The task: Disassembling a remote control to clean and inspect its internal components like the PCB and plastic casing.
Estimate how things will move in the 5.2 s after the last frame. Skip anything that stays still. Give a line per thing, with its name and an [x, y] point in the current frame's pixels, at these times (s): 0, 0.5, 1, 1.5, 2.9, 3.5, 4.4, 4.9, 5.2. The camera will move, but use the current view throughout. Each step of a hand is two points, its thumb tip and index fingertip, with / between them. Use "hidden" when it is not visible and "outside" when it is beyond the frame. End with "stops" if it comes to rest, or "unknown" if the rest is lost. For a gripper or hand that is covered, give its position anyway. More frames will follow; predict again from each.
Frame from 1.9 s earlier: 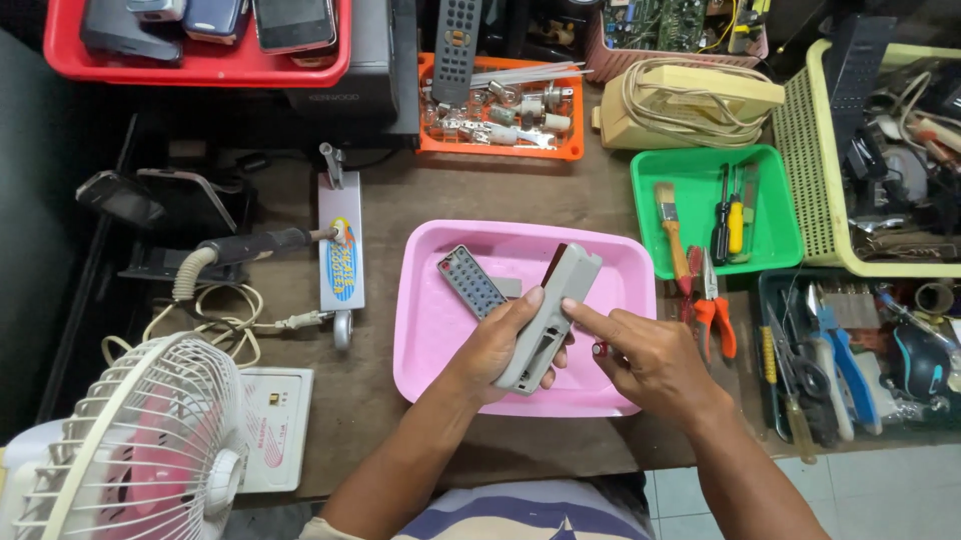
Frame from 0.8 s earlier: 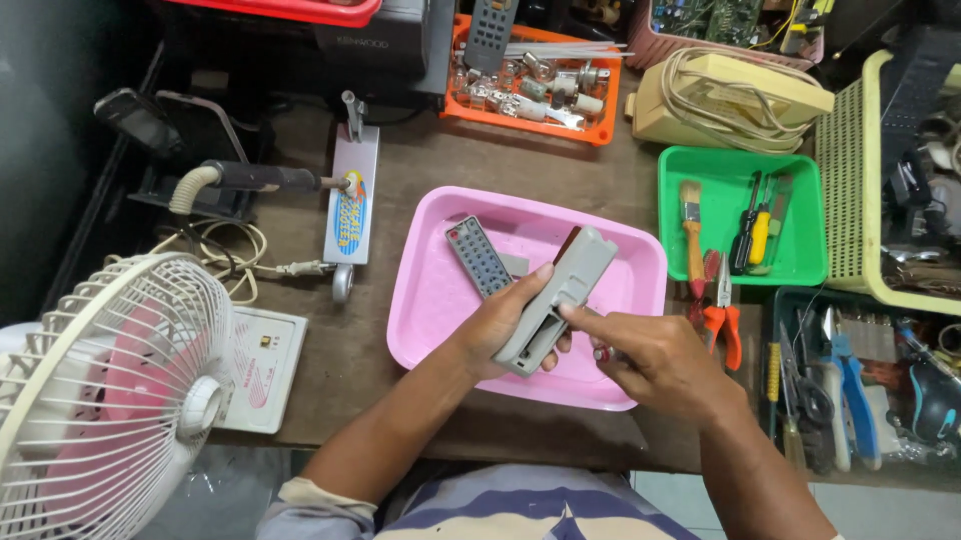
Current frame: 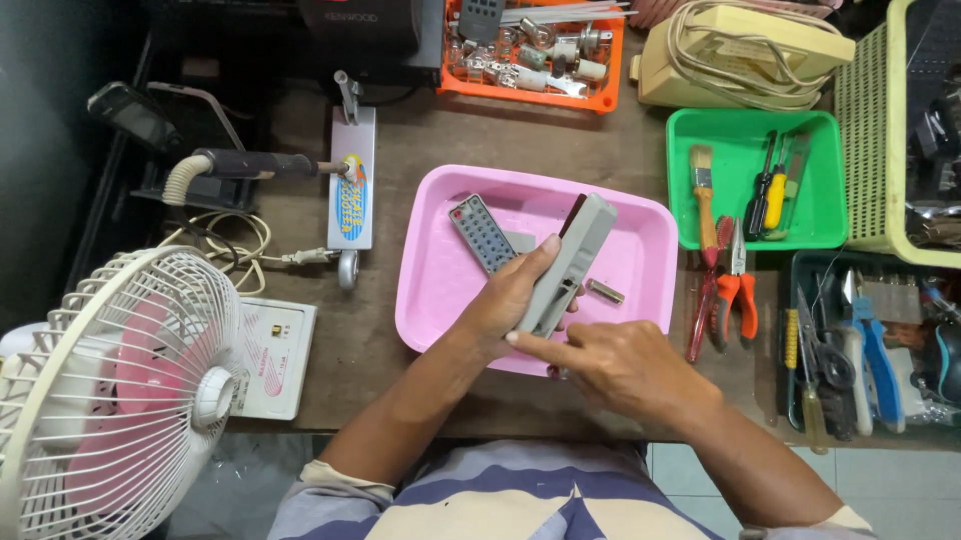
grey remote back casing with green circuit board: [568, 268] [549, 252] [536, 250] [554, 252] [570, 263] [565, 256] [528, 253] stops
red clear-handled tester screwdriver: [624, 297] [658, 288] [667, 310] [679, 336] [623, 334] [622, 340] [592, 316] [586, 312] [594, 310]
left hand: [559, 237]/[575, 278] [533, 219]/[574, 254] [517, 217]/[566, 243] [530, 226]/[580, 244] [545, 241]/[590, 268] [545, 232]/[583, 264] [503, 223]/[552, 244] stops
right hand: [565, 353]/[512, 326] [623, 288]/[613, 257] [714, 278]/[645, 300] [660, 341]/[656, 320] [588, 334]/[594, 324] [583, 337]/[585, 325] [569, 315]/[574, 297] [563, 308]/[566, 292] [571, 304]/[574, 288]

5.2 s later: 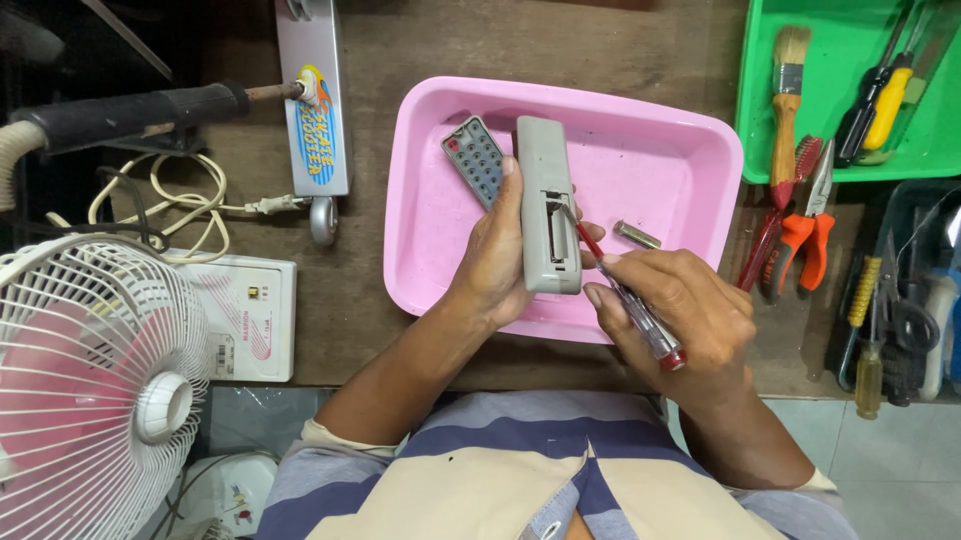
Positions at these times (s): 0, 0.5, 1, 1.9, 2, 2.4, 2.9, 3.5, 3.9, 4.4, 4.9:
grey remote back casing with green circuit board: [548, 206] [550, 206] [554, 206] [554, 200] [555, 200] [555, 198] [625, 229] [642, 240] [646, 245] [638, 245] [640, 251]
red clear-handled tester screwdriver: [626, 294] [630, 289] [637, 288] [643, 290] [648, 290] [681, 295] [710, 229] [719, 224] [720, 231] [710, 237] [714, 241]
left hand: [507, 159]/[576, 190] [512, 161]/[577, 192] [524, 162]/[588, 194] [550, 168]/[594, 178] [550, 170]/[592, 176] [530, 166]/[589, 185] [633, 272]/[627, 189] [627, 291]/[635, 196] [623, 268]/[640, 200] stops
right hand: [596, 283]/[602, 263] [599, 279]/[604, 259] [605, 282]/[612, 263] [611, 286]/[619, 265] [619, 284]/[624, 264] [658, 292]/[659, 269] [646, 239]/[671, 173] [659, 242]/[684, 159] [660, 249]/[690, 157] [649, 256]/[683, 164] [651, 258]/[682, 170]

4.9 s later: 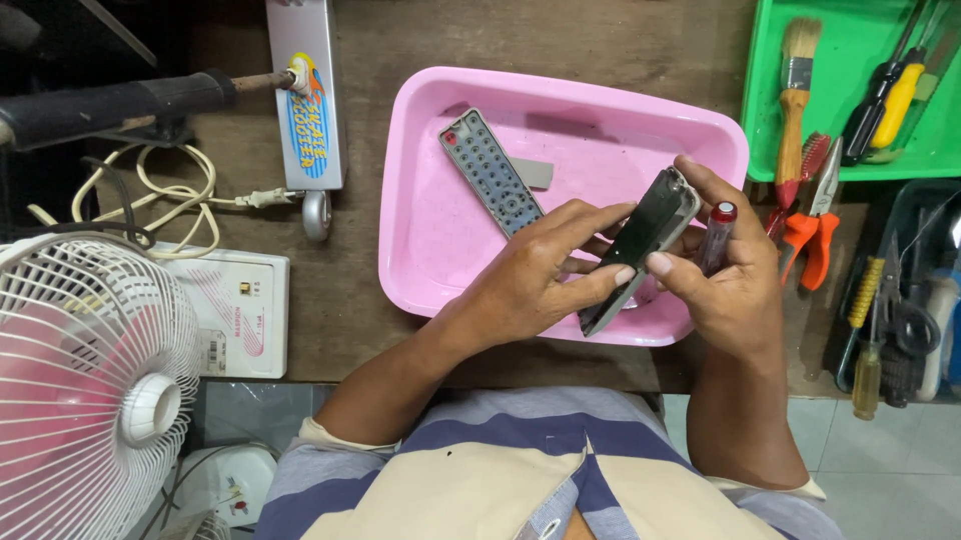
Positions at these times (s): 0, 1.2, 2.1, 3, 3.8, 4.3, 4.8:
grey remote back casing with green circuit board: [640, 249] [653, 245] [659, 249] [651, 254] [638, 270] [645, 267] [640, 222]
red clear-handled tester screwdriver: [716, 240] [743, 247] [745, 253] [739, 259] [734, 243] [740, 231] [728, 231]
left hand: [623, 275]/[638, 204] [617, 275]/[622, 192] [626, 285]/[635, 215] [642, 297]/[650, 218] [623, 282]/[622, 229] [633, 291]/[636, 236] [614, 271]/[630, 228]
right hand: [651, 257]/[685, 166] [673, 262]/[722, 171] [671, 271]/[723, 177] [662, 276]/[713, 177] [671, 264]/[688, 176] [671, 235]/[691, 168] [673, 240]/[690, 169]

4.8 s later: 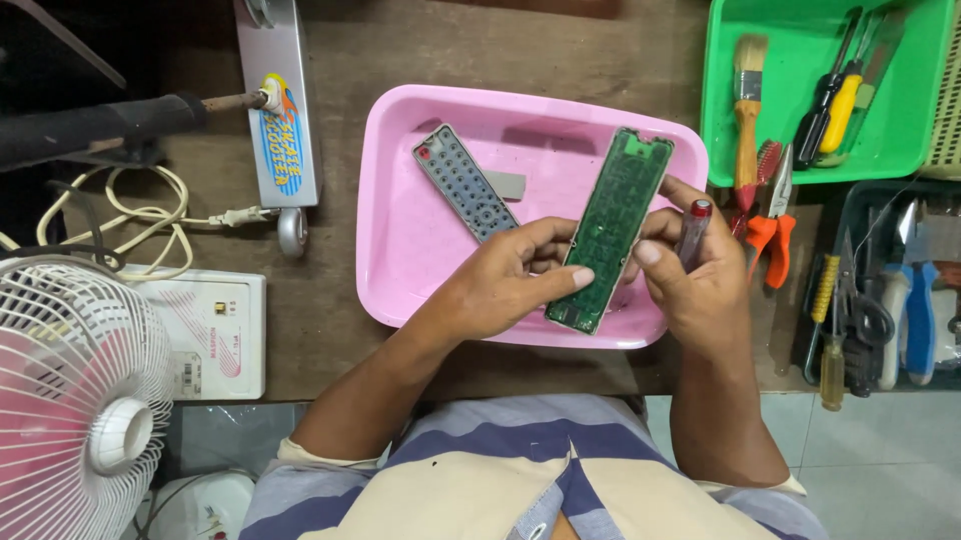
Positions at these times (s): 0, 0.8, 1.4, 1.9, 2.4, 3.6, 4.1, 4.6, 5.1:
grey remote back casing with green circuit board: [610, 229] [589, 190] [592, 195] [589, 194] [583, 192] [599, 203] [624, 257] [652, 299] [632, 286]
red clear-handled tester screwdriver: [692, 235] [644, 258] [636, 257] [641, 254] [665, 238] [716, 229] [730, 258] [749, 297] [749, 297]
left hand: [587, 277]/[601, 236] [585, 262]/[582, 191] [581, 265]/[578, 202] [578, 260]/[581, 202] [573, 254]/[582, 202] [573, 266]/[587, 207] [614, 309]/[628, 251] [617, 346]/[635, 322] [554, 279]/[544, 323]
right hand: [642, 246]/[655, 179] [593, 281]/[594, 234] [594, 283]/[593, 247] [599, 282]/[595, 245] [655, 238]/[619, 223] [704, 227]/[725, 202] [713, 267]/[684, 219] [688, 304]/[637, 236] [671, 292]/[625, 232]

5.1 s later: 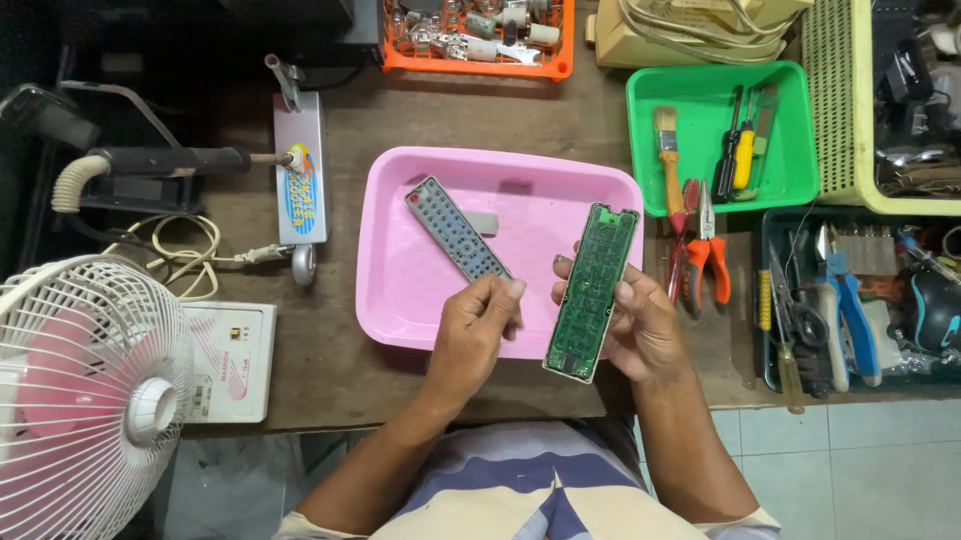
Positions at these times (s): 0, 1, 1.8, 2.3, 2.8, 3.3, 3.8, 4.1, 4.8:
grey remote back casing with green circuit board: [590, 293] [567, 300] [547, 306] [553, 300] [586, 277] [583, 279] stops
grey remote front casing with keypad: [458, 235] [458, 235] [458, 235] [458, 235] [468, 239] [465, 241] [495, 251] [513, 256] [537, 277]
left hand: [521, 280]/[517, 322] [565, 314]/[553, 248] [544, 262]/[543, 247] [525, 249]/[517, 222] [454, 222]/[417, 173] [460, 220]/[429, 159] [490, 220]/[458, 166] [509, 229]/[495, 195] [517, 253]/[518, 215]
right hand: [619, 290]/[581, 251] [571, 293]/[552, 266] [554, 305]/[538, 269] [554, 302]/[543, 267] [590, 277]/[582, 244] [583, 278]/[575, 243] stops

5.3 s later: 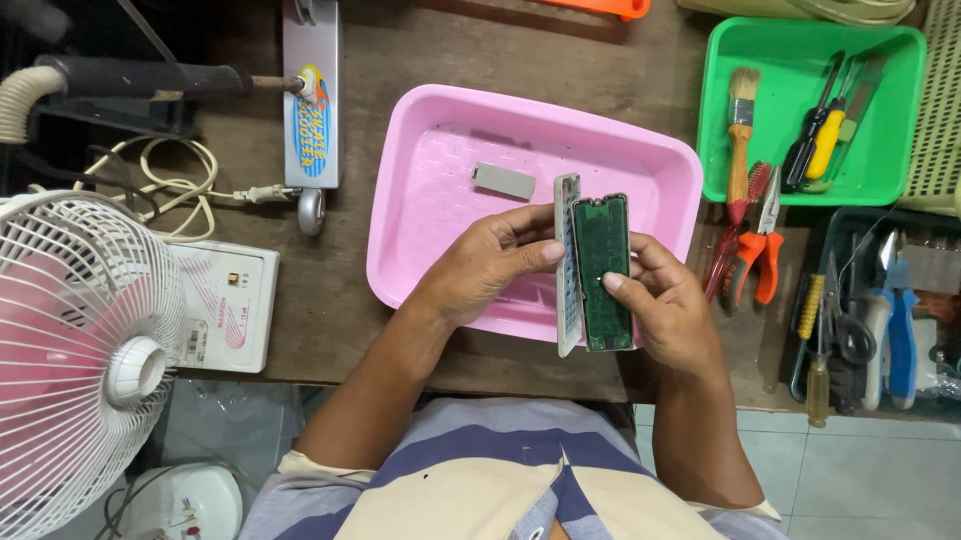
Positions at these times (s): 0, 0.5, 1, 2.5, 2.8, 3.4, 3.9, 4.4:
grey remote back casing with green circuit board: [605, 273] [610, 268] [610, 252] [595, 258] [592, 260] [603, 255] [593, 228] [574, 229]
grey remote front casing with keypad: [568, 266] [567, 258] [576, 259] [578, 259] [579, 259] [577, 257] [517, 237] [492, 235]
left hand: [567, 248]/[580, 203] [566, 245]/[579, 202] [582, 257]/[575, 208] [585, 249]/[573, 210] [588, 250]/[576, 210] [586, 244]/[577, 203] [504, 210]/[522, 186] [476, 204]/[507, 183]
right hand: [607, 279]/[599, 235] [614, 274]/[616, 225] [610, 263]/[625, 207] [601, 259]/[608, 207] [600, 260]/[603, 210] [627, 249]/[613, 208] [612, 219]/[606, 189] [589, 214]/[590, 188]

